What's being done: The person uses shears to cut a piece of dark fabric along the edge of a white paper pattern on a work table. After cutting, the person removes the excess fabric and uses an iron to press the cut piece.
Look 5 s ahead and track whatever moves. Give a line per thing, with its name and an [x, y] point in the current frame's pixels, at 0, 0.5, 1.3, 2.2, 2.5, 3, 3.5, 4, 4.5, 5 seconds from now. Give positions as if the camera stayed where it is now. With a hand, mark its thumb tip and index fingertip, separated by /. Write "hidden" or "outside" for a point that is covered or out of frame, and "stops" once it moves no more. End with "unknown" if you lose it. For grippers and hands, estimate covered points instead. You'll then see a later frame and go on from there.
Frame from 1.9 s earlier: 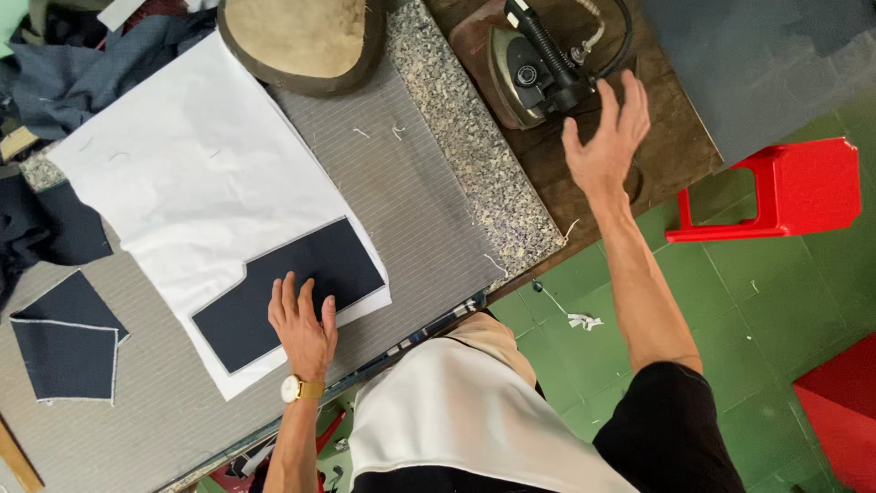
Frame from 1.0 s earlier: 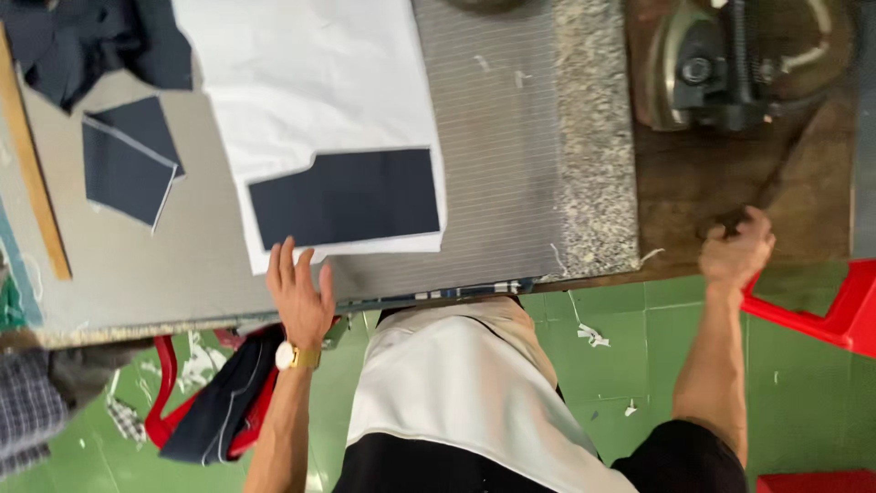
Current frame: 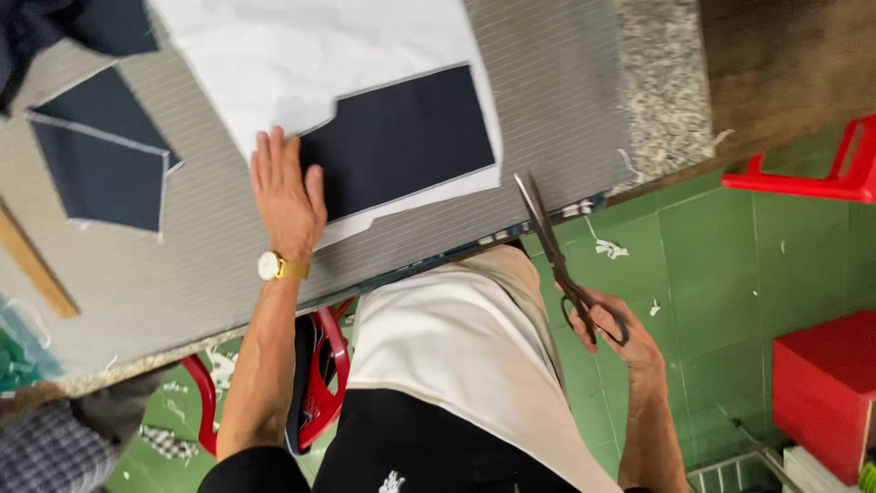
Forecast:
large dark metal shears: [557, 260] [541, 248] [524, 230] [513, 205] [513, 196] [505, 173] [493, 156] [488, 124] [576, 166] [630, 202]
left hand: [319, 167]/[297, 139] [291, 192]/[269, 169] [351, 165]/[336, 144] [348, 168]/[334, 147] [348, 168]/[334, 147] [347, 166]/[334, 146] [348, 167]/[335, 147] [348, 165]/[335, 146] [499, 151]/[486, 110] [527, 165]/[517, 116]
right hand: [592, 305]/[560, 305] [557, 288]/[542, 282] [520, 272]/[531, 249] [506, 243]/[512, 228] [507, 238]/[508, 228] [497, 214]/[499, 205] [479, 195]/[483, 193] [474, 160]/[476, 171] [565, 216]/[548, 202] [612, 255]/[588, 239]

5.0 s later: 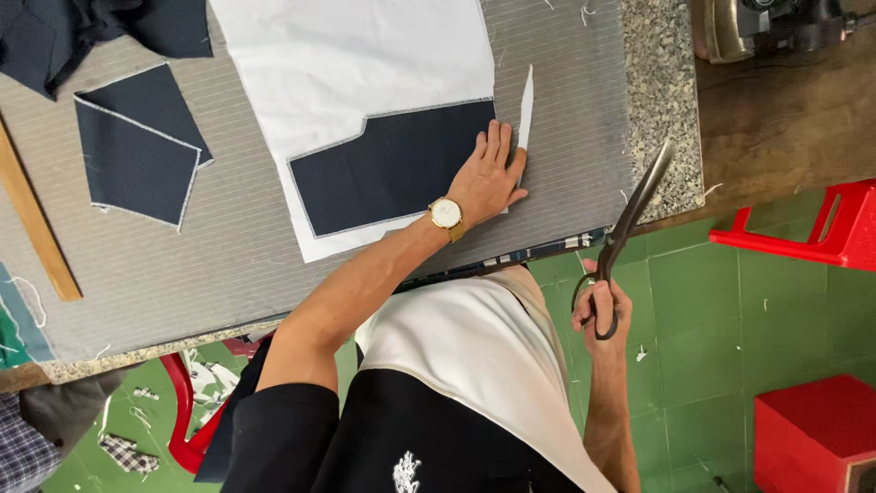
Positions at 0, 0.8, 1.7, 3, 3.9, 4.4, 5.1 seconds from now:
large dark metal shears: [623, 233] [590, 204] [578, 142] stops
thin white offcut strip: [526, 116] [519, 116] [516, 101] [514, 100] [512, 101] [510, 107] hidden
left hand: [528, 193]/[522, 149] [519, 214]/[522, 150] [522, 215]/[521, 149] [521, 212]/[521, 152] [522, 212]/[521, 150] [517, 209]/[522, 149] [528, 259]/[529, 245]
right hand: [605, 281]/[583, 266] [575, 234]/[564, 236] [583, 170]/[560, 177] [581, 171]/[560, 176] [582, 172]/[561, 176] stops

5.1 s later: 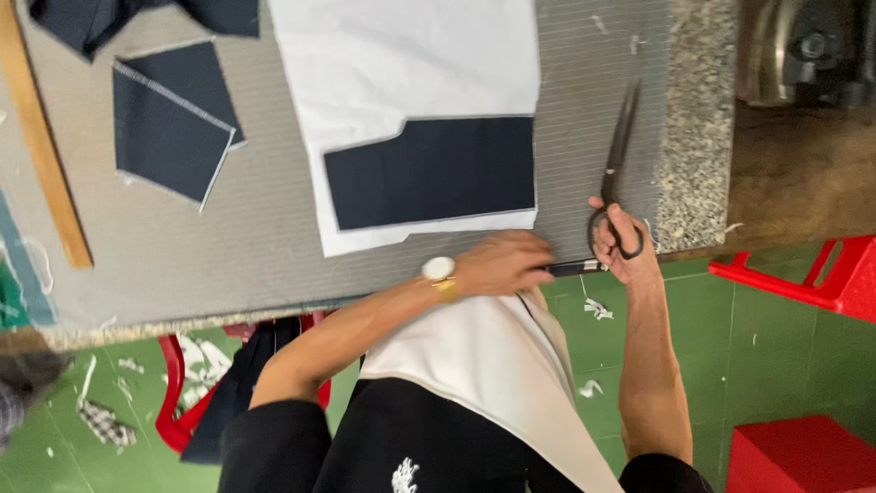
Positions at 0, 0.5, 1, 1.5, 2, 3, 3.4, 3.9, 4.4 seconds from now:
left hand: [552, 281]/[552, 265] [475, 211]/[468, 190] [475, 230]/[468, 194] [469, 237]/[467, 193] stops

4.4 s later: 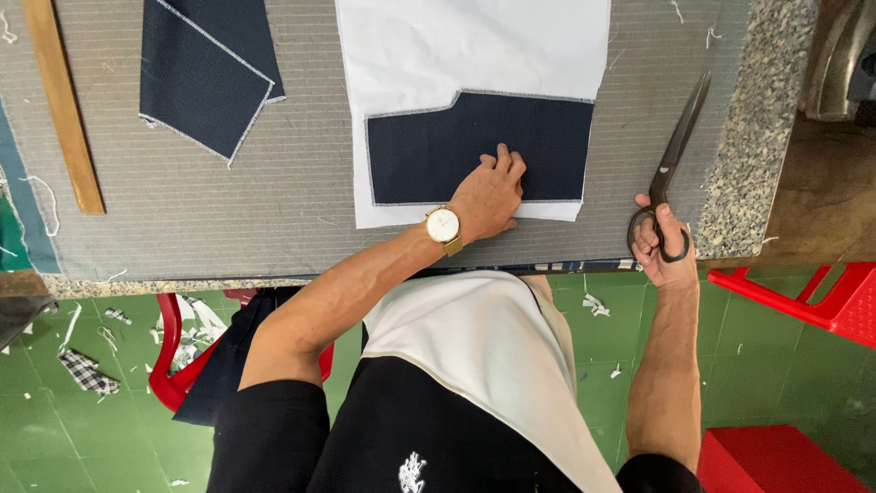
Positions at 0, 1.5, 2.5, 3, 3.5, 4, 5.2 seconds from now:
large dark metal shears: [665, 170] [664, 169] [666, 171] [668, 173] [705, 150] [675, 113] [661, 103]
left hand: [510, 223]/[512, 178] [509, 223]/[512, 178] [514, 222]/[517, 176] [513, 211]/[498, 188] [514, 201]/[492, 181] stops
right hand: [663, 204]/[638, 198] [663, 204]/[637, 198] [662, 205]/[637, 200] [660, 208]/[638, 201] [755, 182]/[731, 169] [731, 138]/[710, 117] [699, 133]/[690, 112]

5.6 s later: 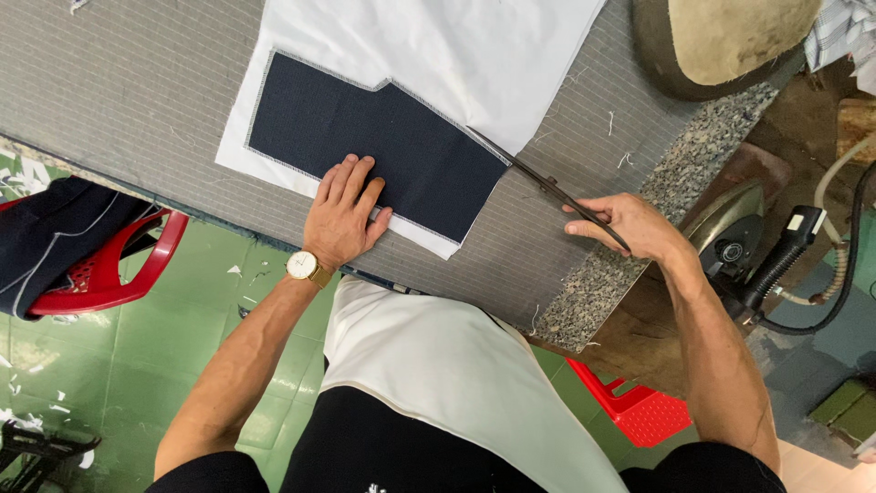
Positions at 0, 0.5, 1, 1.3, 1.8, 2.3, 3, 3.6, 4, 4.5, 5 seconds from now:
large dark metal shears: [549, 185] [531, 170] [530, 169] [533, 165] [529, 165] [525, 162] [530, 170] [504, 157] [506, 151] [486, 138] [485, 138]
left hand: [393, 207]/[384, 179] [392, 208]/[383, 179] [394, 207]/[385, 180] [417, 226]/[410, 185] [697, 424]/[734, 449] [673, 383]/[703, 392] [388, 189]/[380, 158] [393, 179]/[390, 155] stops
right hand: [567, 232]/[570, 212] [547, 215]/[552, 196] [548, 213]/[551, 198] [552, 205]/[552, 196] [552, 209]/[551, 196] [551, 203]/[549, 193] [549, 215]/[553, 200] [519, 199]/[525, 186] [522, 195]/[529, 182] [500, 181]/[512, 169] [504, 188]/[512, 173]

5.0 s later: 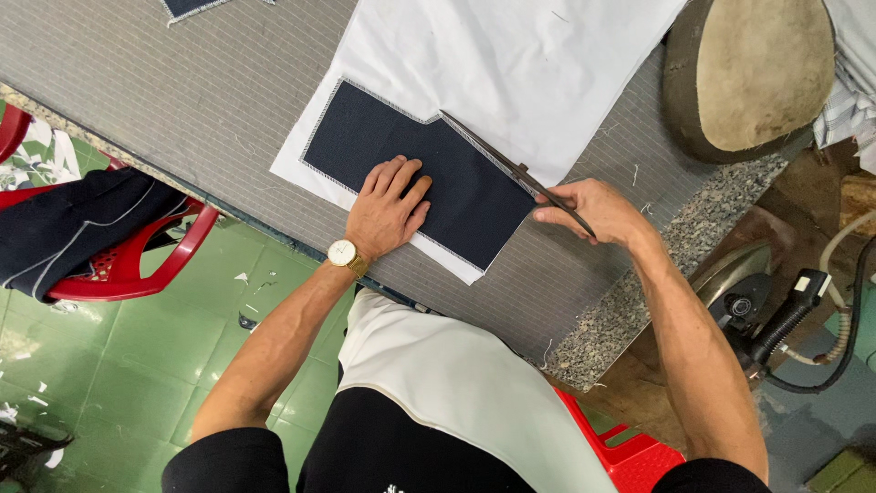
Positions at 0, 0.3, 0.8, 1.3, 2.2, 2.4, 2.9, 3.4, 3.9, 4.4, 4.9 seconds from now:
large dark metal shears: [521, 174] [530, 166] [538, 117] [537, 91] [528, 133] [518, 143] [495, 156] [491, 150] [474, 137] [455, 123] [432, 114]
left hand: [432, 202]/[431, 179] [432, 203]/[431, 179] [430, 201]/[429, 177] [430, 200]/[429, 178] [428, 200]/[428, 179] [428, 201]/[428, 177] [419, 211]/[423, 181] [400, 192]/[411, 174] [401, 195]/[409, 175] stops
right hand: [536, 221]/[542, 209] [547, 203]/[554, 196] [573, 154]/[574, 125] [579, 118]/[582, 81] [550, 170]/[561, 159] [537, 181]/[549, 164] [507, 201]/[519, 186] [500, 191]/[513, 192] [481, 174]/[495, 167] [458, 166]/[484, 151] [442, 158]/[457, 145]

